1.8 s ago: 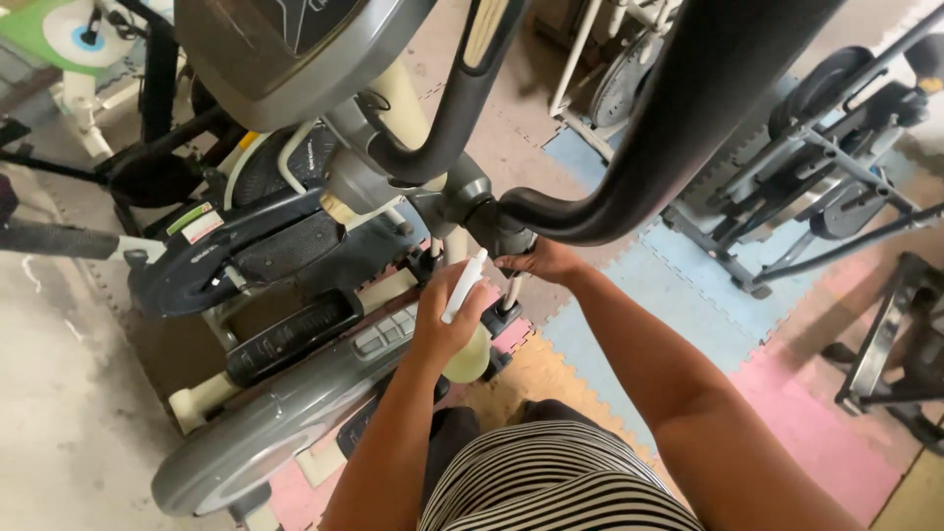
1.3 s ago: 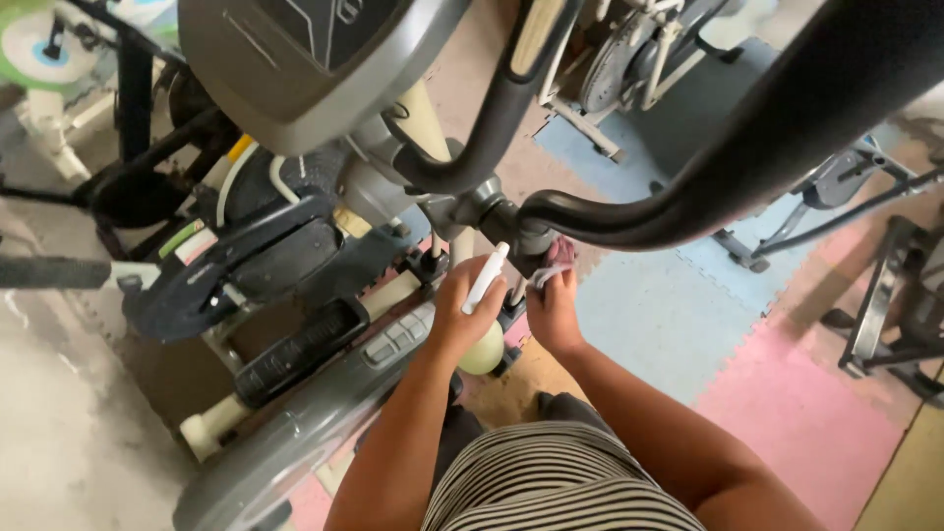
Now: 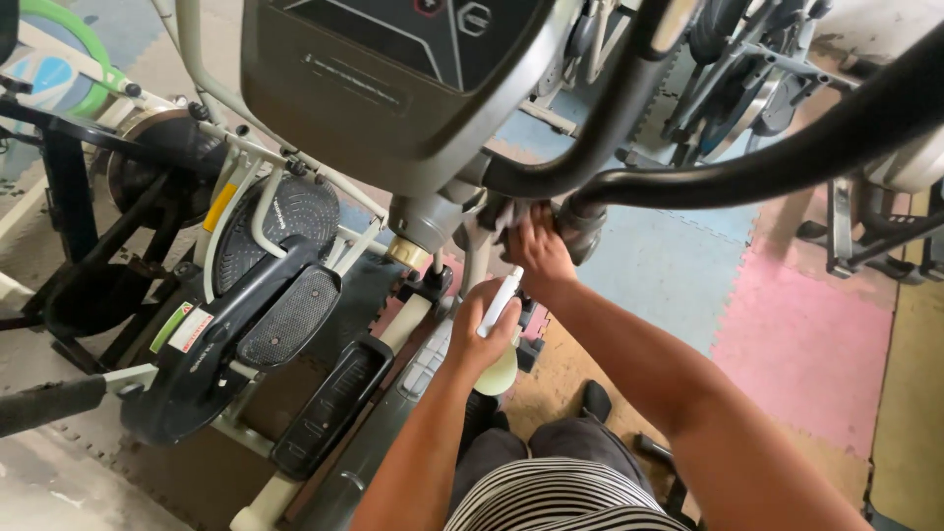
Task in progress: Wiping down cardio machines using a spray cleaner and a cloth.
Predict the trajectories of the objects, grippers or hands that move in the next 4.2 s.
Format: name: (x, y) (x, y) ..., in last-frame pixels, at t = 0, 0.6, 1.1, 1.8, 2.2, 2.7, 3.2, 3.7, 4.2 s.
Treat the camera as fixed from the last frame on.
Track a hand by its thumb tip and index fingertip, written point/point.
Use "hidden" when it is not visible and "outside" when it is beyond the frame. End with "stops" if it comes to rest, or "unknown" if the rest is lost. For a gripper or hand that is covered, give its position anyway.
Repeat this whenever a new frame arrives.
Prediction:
pale green spray bottle with white trigger: (497, 336) (493, 336) (493, 345) (518, 334) (503, 337) (503, 329) (511, 322) (565, 316) (606, 315)
maroon and grey cleaning cloth: (516, 218) (527, 227) (524, 242) (610, 274) (591, 222) (591, 232) (582, 244) (612, 248) (608, 243)
left hand: (513, 301)/(509, 282) (510, 305)/(506, 285) (510, 311)/(508, 293) (539, 305)/(538, 284) (523, 303)/(523, 284) (525, 298)/(524, 279) (533, 288)/(531, 267) (581, 281)/(572, 262) (612, 281)/(593, 260)
right hand: (522, 256)/(519, 224) (544, 270)/(530, 236) (549, 285)/(526, 251) (615, 275)/(617, 262) (566, 227)/(581, 197) (560, 241)/(595, 216) (556, 266)/(590, 241) (634, 219)/(605, 234) (570, 210)/(580, 235)

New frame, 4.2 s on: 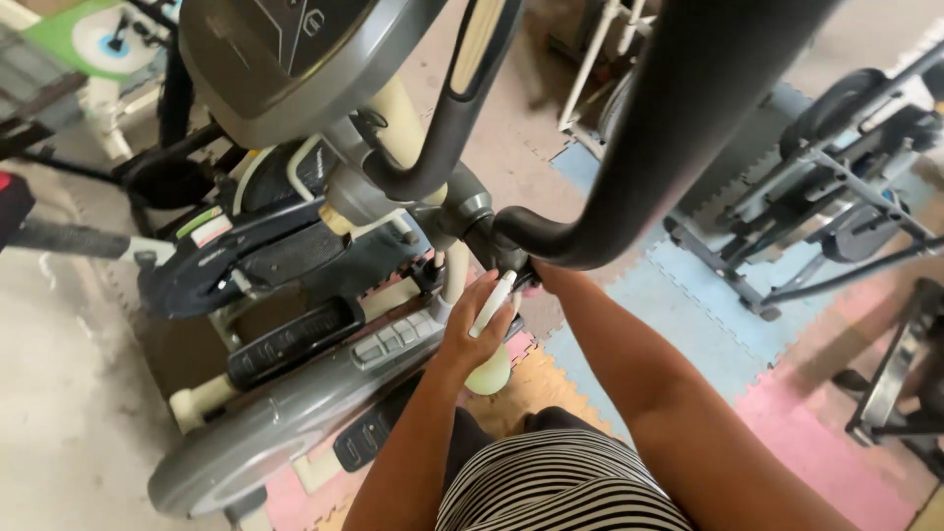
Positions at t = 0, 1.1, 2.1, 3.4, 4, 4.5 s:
pale green spray bottle with white trigger: (490, 338) (494, 350) (583, 330) (575, 319) (602, 300) (600, 284)
maroon and grey cleaning cloth: (531, 276) hidden hidden hidden (505, 233) (512, 228)
left hand: (507, 308)/(501, 283) (516, 317)/(510, 291) (575, 295)/(557, 277) (567, 284)/(542, 277) (579, 283)/(563, 276) (577, 267)/(555, 265)
right hand: (505, 231)/(510, 259) (532, 251)/(518, 244) (490, 230)/(473, 224) (492, 241)/(486, 253) (536, 238)/(507, 240) (538, 239)/(491, 269)

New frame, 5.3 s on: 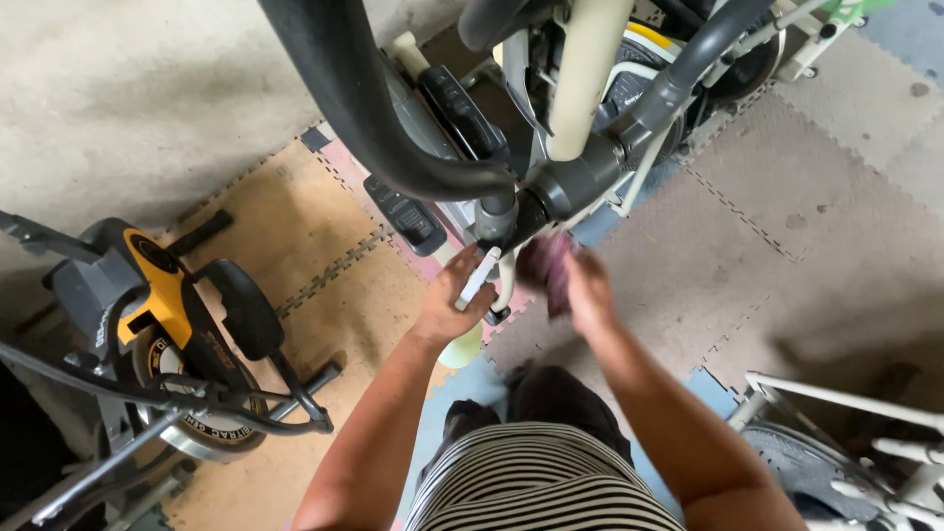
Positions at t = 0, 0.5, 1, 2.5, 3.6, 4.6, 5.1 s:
pale green spray bottle with white trigger: (468, 314) (516, 309) (550, 310) (526, 402) (504, 407) (508, 409) (528, 417)
maroon and grey cleaning cloth: (547, 268) (544, 225) hidden (522, 272) (533, 272) (461, 280) (585, 254)
left hand: (488, 294)/(493, 274) (528, 288)/(525, 256) (549, 286)/(537, 259) (530, 376)/(519, 355) (512, 375)/(500, 350) (512, 381)/(493, 358) (535, 391)/(527, 364)
right hand: (568, 256)/(557, 246) (553, 248)/(522, 209) (496, 220)/(490, 226) (494, 270)/(499, 252) (520, 267)/(521, 256) (481, 299)/(457, 281) (597, 266)/(568, 247)

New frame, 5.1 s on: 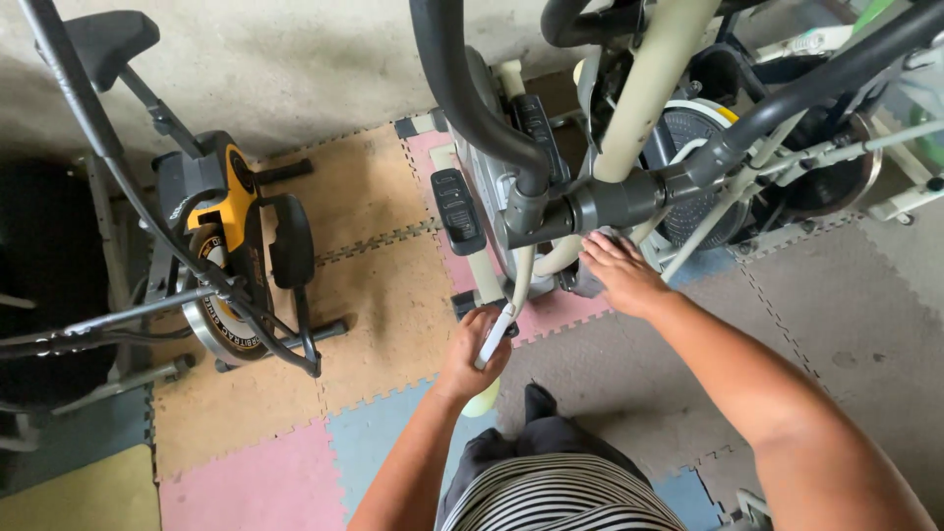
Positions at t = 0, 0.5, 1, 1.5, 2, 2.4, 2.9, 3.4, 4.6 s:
pale green spray bottle with white trigger: (485, 364) (496, 340) (524, 319) (537, 320) (473, 298) (422, 281) (401, 273) (382, 265) (386, 263)
maroon and grey cleaning cloth: (597, 258) (513, 168) (533, 170) (535, 189) (443, 91) (504, 170) (476, 149) (547, 147) (401, 89)
left hand: (501, 344)/(503, 315) (513, 319)/(512, 288) (537, 293)/(527, 258) (546, 289)/(533, 259) (486, 269)/(476, 238) (439, 254)/(432, 223) (424, 250)/(421, 214) (403, 242)/(405, 213) (408, 239)/(406, 207)
right hand: (605, 272)/(584, 247) (499, 195)/(533, 148) (514, 193)/(504, 170) (507, 211)/(515, 186) (414, 122)/(427, 88) (474, 178)/(505, 135) (452, 154)/(481, 123) (556, 126)/(555, 120) (408, 109)/(428, 44)

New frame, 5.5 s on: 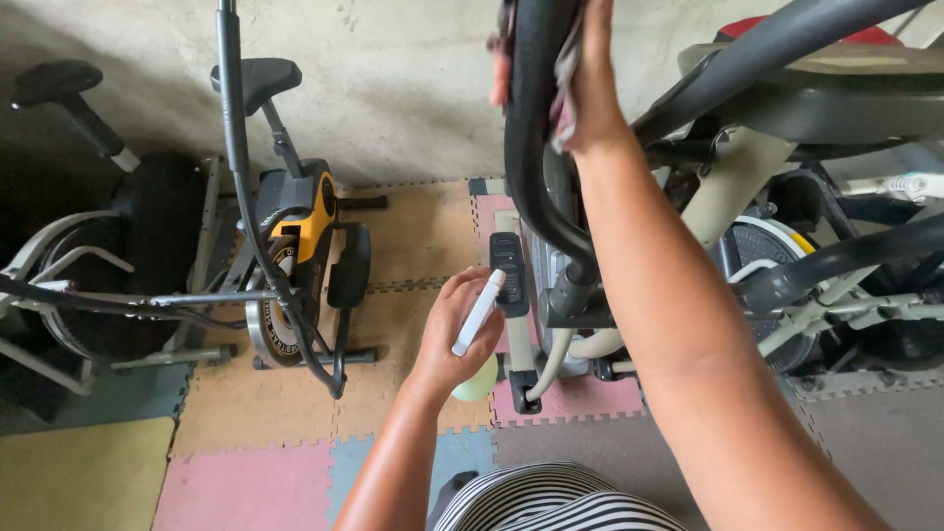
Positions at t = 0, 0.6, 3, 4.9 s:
pale green spray bottle with white trigger: (476, 344) (483, 325) (531, 41) (468, 66)
maroon and grey cleaning cloth: (561, 81) (490, 204) outside hidden
left hand: (497, 317)/(497, 286) (500, 297)/(501, 260) outside outside
right hand: (596, 0)/(504, 43) (504, 179)/(491, 153) outside outside

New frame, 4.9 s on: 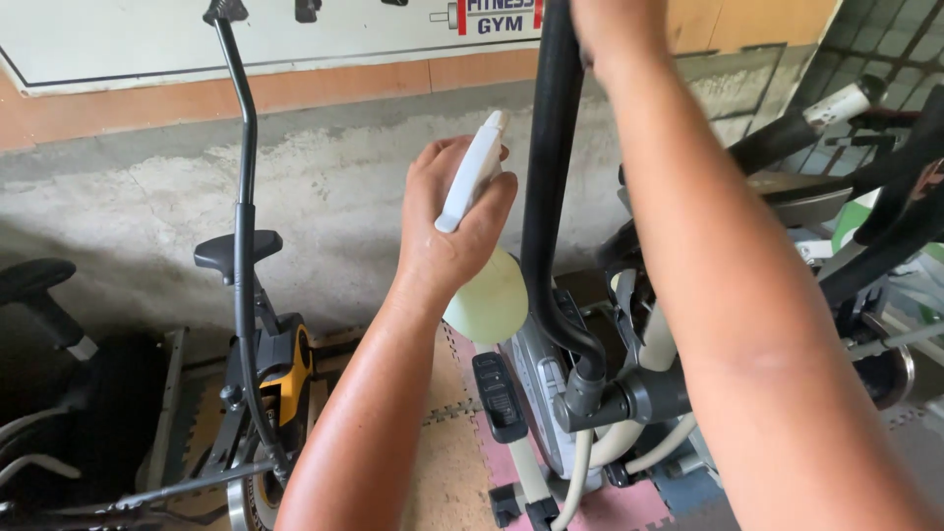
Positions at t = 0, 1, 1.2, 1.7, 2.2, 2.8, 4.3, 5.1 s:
pale green spray bottle with white trigger: (481, 243) (466, 240) (439, 244) (462, 273) (561, 311) (694, 309) (641, 304) (615, 340)
maroon and grey cleaning cloth: hidden (509, 206) (505, 160) (534, 200) (671, 333) (707, 198) (725, 198) (685, 291)
left hand: (502, 182)/(498, 154) (481, 181)/(476, 155) (454, 189)/(451, 171) (483, 220)/(479, 193) (590, 263)/(586, 238) (706, 260)/(711, 237) (644, 263)/(637, 236) (621, 301)/(620, 284)
right hand: outside (501, 211)/(524, 153) (520, 127)/(517, 105) (500, 266)/(500, 197) (676, 322)/(671, 296) (695, 206)/(715, 161) (638, 223)/(630, 193) (706, 297)/(703, 280)

